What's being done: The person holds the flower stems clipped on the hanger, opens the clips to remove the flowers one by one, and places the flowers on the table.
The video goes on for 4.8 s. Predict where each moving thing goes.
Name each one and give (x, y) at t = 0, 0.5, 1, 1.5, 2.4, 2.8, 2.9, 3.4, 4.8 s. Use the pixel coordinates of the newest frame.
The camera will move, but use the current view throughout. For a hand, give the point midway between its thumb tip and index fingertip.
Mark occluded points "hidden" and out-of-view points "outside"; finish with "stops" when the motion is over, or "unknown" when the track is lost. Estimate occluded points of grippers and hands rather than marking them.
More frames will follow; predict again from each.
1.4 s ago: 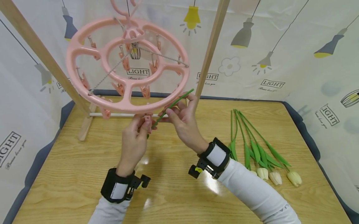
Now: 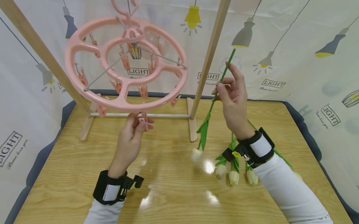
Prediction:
white tulip with green stem: (209, 115) (244, 107) (271, 106) (290, 116) (281, 103) (266, 110) (263, 111) (255, 116) hidden
right hand: (222, 75) (257, 63) (279, 66) (288, 79) (281, 109) (268, 116) (265, 117) (257, 121) unknown

